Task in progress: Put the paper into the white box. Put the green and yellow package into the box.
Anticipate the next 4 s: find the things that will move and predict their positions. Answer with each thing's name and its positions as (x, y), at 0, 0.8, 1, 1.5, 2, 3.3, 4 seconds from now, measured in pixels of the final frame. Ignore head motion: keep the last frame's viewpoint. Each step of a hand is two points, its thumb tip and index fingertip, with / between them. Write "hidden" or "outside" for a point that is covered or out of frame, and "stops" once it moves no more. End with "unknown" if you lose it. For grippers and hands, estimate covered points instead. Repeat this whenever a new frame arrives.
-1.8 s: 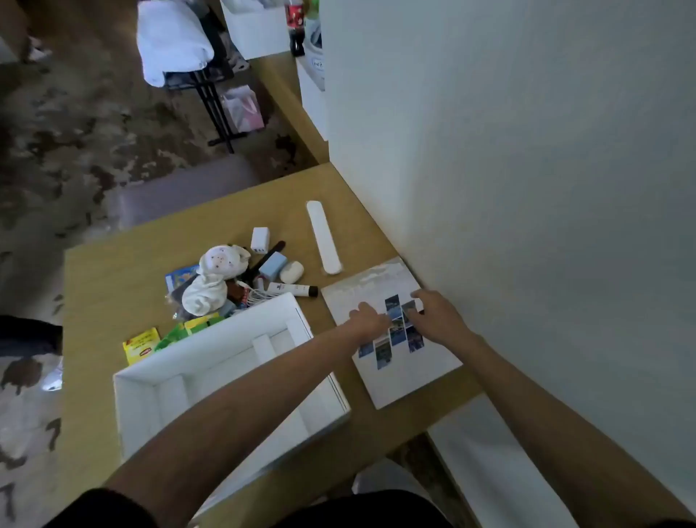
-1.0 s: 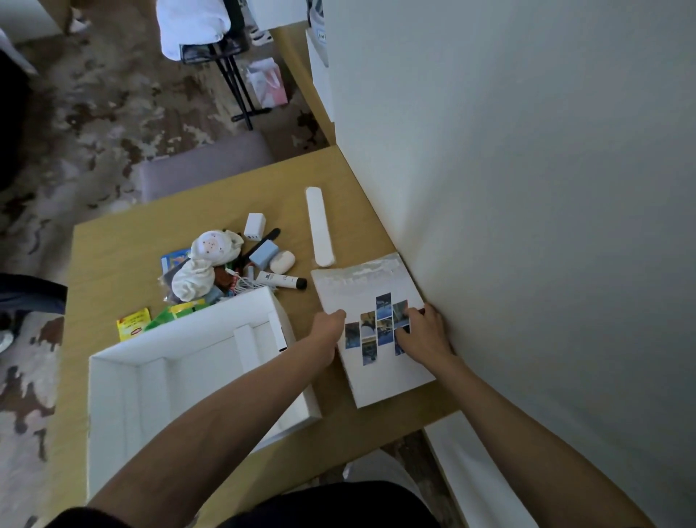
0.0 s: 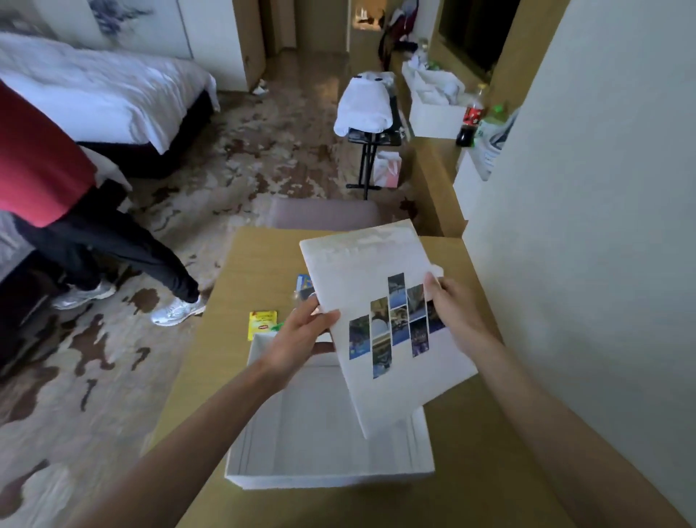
white paper with photo collage: (388, 323) (344, 367) (342, 377) (338, 407) (336, 415) stops
left hand: (337, 314)/(345, 296) (283, 299)/(273, 254) (299, 309)/(300, 291) (293, 348)/(295, 346) (286, 364)/(301, 356) (304, 358)/(312, 355) (275, 321)/(281, 316)
right hand: (425, 274)/(421, 295) (329, 299)/(348, 309) (322, 310)/(333, 322) (313, 352)/(323, 361) (326, 365)/(338, 371) (346, 352)/(338, 349) (314, 324)/(305, 317)

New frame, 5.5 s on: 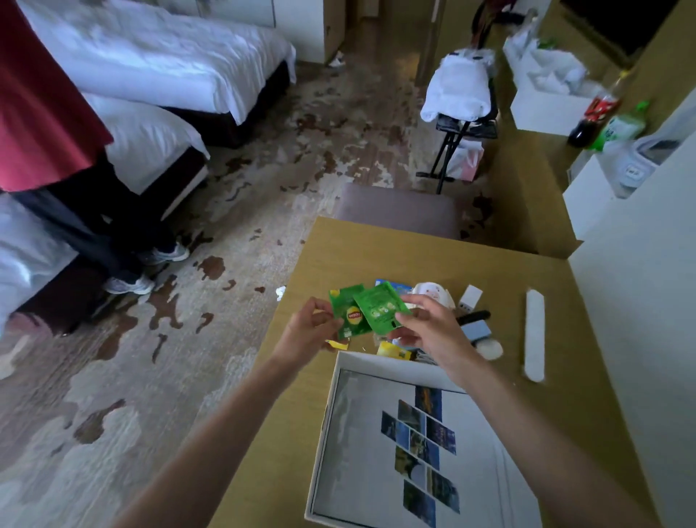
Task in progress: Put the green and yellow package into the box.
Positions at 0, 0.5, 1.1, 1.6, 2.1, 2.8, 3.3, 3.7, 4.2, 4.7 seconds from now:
green tea packet: (382, 308) (379, 358) (377, 400) (361, 394) (356, 392) (361, 400) stops
yellow Lipton tea packet: (336, 344) (336, 344) (336, 344) (336, 344) (336, 344) (336, 344) (341, 332) (332, 331) (327, 332) hidden
yellow Lipton tea packet: (394, 351) (394, 351) (394, 351) (394, 351) (394, 351) (394, 351) (384, 353) (384, 313) (343, 332) (360, 367)
left hand: (341, 321)/(334, 314) (372, 370)/(369, 370) (345, 387)/(346, 374) (329, 374)/(331, 373) (328, 376)/(332, 370) (322, 338)/(333, 331) (331, 339)/(345, 313) (325, 319)/(328, 313) (316, 321)/(318, 329) (341, 358)/(342, 365)
right hand: (396, 315)/(396, 298) (394, 375)/(400, 374) (385, 395)/(385, 410) (361, 392)/(372, 405) (353, 383)/(371, 393) (396, 337)/(393, 332) (386, 356)/(381, 346) (395, 311)/(392, 303) (359, 325)/(359, 319) (367, 351)/(374, 327)

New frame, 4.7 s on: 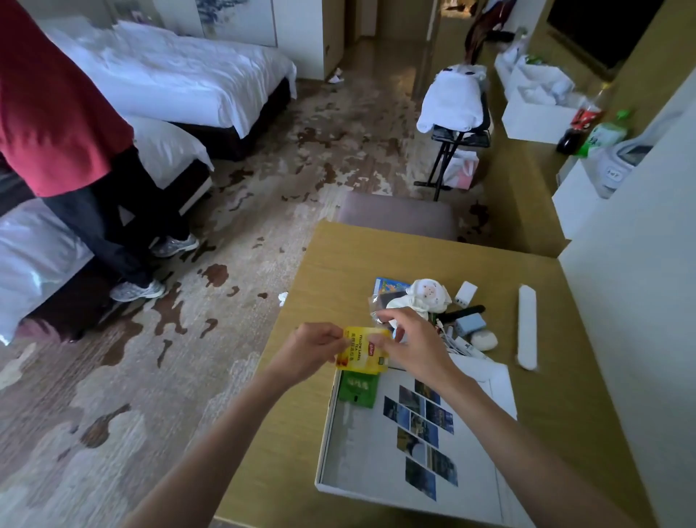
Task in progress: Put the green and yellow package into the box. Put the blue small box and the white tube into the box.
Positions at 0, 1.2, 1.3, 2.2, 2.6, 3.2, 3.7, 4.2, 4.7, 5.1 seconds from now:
yellow Lipton tea packet: (363, 349) (358, 380) stops
small light blue box: hidden (408, 336) (408, 336) (408, 336) (418, 331) (414, 332) (421, 304) (377, 410) (364, 463) (335, 476)
small light blue box: (470, 323) (470, 323) (470, 323) (470, 323) (470, 323) (464, 326) (470, 295) (420, 409) (395, 466) (375, 481)
left hand: (346, 340)/(347, 347) (344, 353)/(335, 356) (345, 354)/(336, 357) (401, 324)/(403, 323) (418, 329)/(421, 322) (416, 337)/(401, 324) (422, 310)/(415, 301) (380, 424)/(377, 396) (353, 463)/(352, 440) (340, 459)/(348, 448)
right hand: (370, 334)/(375, 313) (361, 376)/(376, 392) (363, 374)/(379, 397) (465, 327)/(464, 337) (466, 344)/(464, 336) (472, 332)/(458, 313) (464, 302)/(468, 284) (410, 423)/(406, 390) (387, 478)/(378, 445) (383, 481)/(378, 462)

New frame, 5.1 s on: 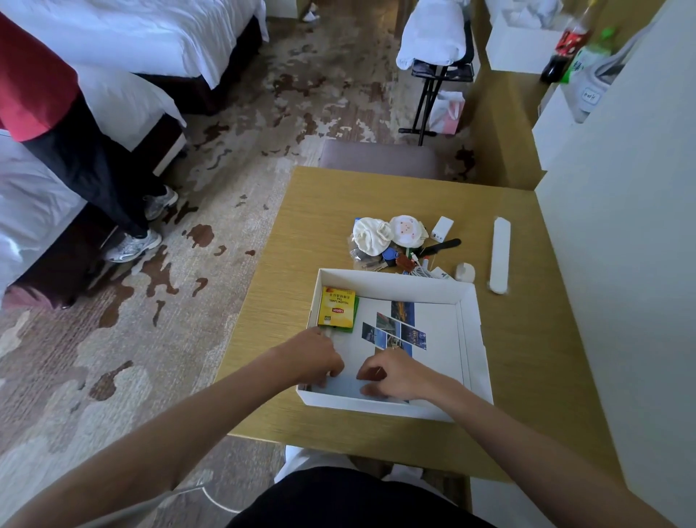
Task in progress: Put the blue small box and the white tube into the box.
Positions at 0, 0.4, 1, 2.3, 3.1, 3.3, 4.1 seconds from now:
white tube with black cap: (440, 274) (440, 274) (440, 274) (470, 280) (462, 249) (450, 249) (420, 307)
coiled white cable: (414, 278) (414, 278) (414, 278) (419, 284) (402, 235) (391, 227) (386, 313)
left hand: (321, 374)/(329, 365) (341, 327)/(348, 323) (400, 251)/(407, 252) (412, 273)/(415, 276) (394, 243)/(393, 232) (386, 235)/(386, 224) (367, 317)/(377, 310)
right hand: (360, 388)/(356, 375) (374, 353)/(367, 347) (459, 258)/(452, 257) (463, 284)/(470, 283) (457, 251)/(459, 246) (445, 254)/(446, 249) (416, 323)/(420, 308)

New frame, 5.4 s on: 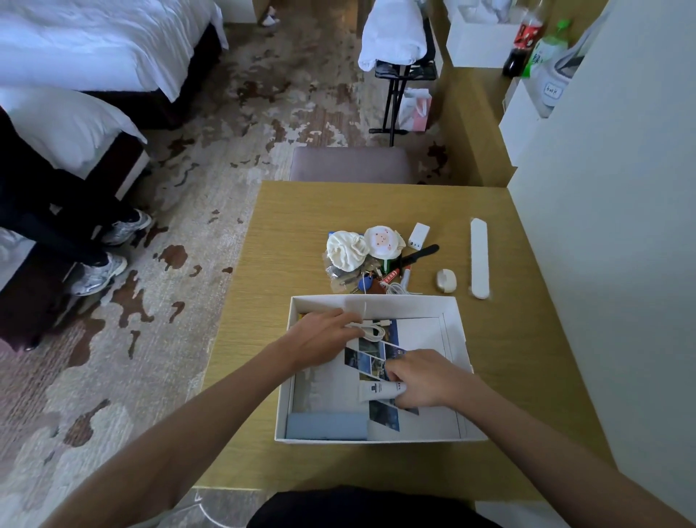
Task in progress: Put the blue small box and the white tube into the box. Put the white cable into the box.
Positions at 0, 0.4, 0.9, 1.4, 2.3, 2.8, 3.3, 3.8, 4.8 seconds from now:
white tube with black cap: (383, 390) (333, 372) stops
coiled white cable: (396, 288) (396, 288) (396, 288) (400, 291) (419, 243) (362, 331) (348, 336) (347, 329) (366, 328)
coiled white cable: hidden hidden hidden (371, 297) (362, 270) (330, 278) (325, 298) (322, 301) (361, 352)
left hand: (340, 336)/(360, 329) (310, 316)/(324, 313) (329, 268)/(340, 266) (384, 276)/(377, 271) (365, 268)/(359, 267) (331, 277)/(329, 270) (329, 305)/(329, 294) (325, 308)/(324, 298) (370, 349)/(372, 345)
right hand: (395, 401)/(397, 383) (345, 378)/(340, 364) (400, 282)/(397, 279) (405, 298)/(410, 298) (422, 251)/(419, 247) (373, 344)/(370, 334) (366, 353)/(367, 347) (364, 356)/(364, 343) (370, 354)/(375, 338)

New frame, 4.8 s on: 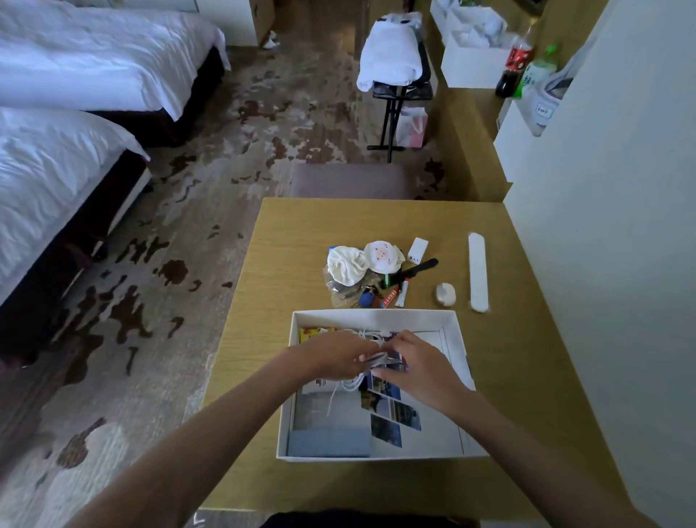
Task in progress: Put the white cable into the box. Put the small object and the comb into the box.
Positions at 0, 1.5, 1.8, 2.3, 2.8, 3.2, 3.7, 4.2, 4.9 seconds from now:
keys with blue fob and brown tag: (369, 298) (369, 298) (369, 298) (369, 298) (369, 298) (374, 296) (374, 308) (379, 299) (364, 318)
small red and white toothpaste tube: (390, 297) (390, 297) (390, 297) (390, 297) (390, 297) (387, 303) (394, 306) (426, 281) (413, 312)
left hand: (371, 364)/(374, 360) (357, 373)/(355, 349) (349, 362)/(346, 348) (358, 350)/(346, 342) (339, 279)/(340, 282) (364, 294)/(363, 282) (361, 293)/(364, 286) (372, 284)/(369, 287) (350, 302)/(352, 303)
right hand: (371, 369)/(376, 353) (379, 364)/(386, 369) (377, 364)/(383, 350) (381, 353)/(379, 350) (390, 279)/(387, 272) (395, 295)/(388, 294) (405, 303)/(402, 292) (421, 283)/(424, 286) (406, 314)/(407, 321)

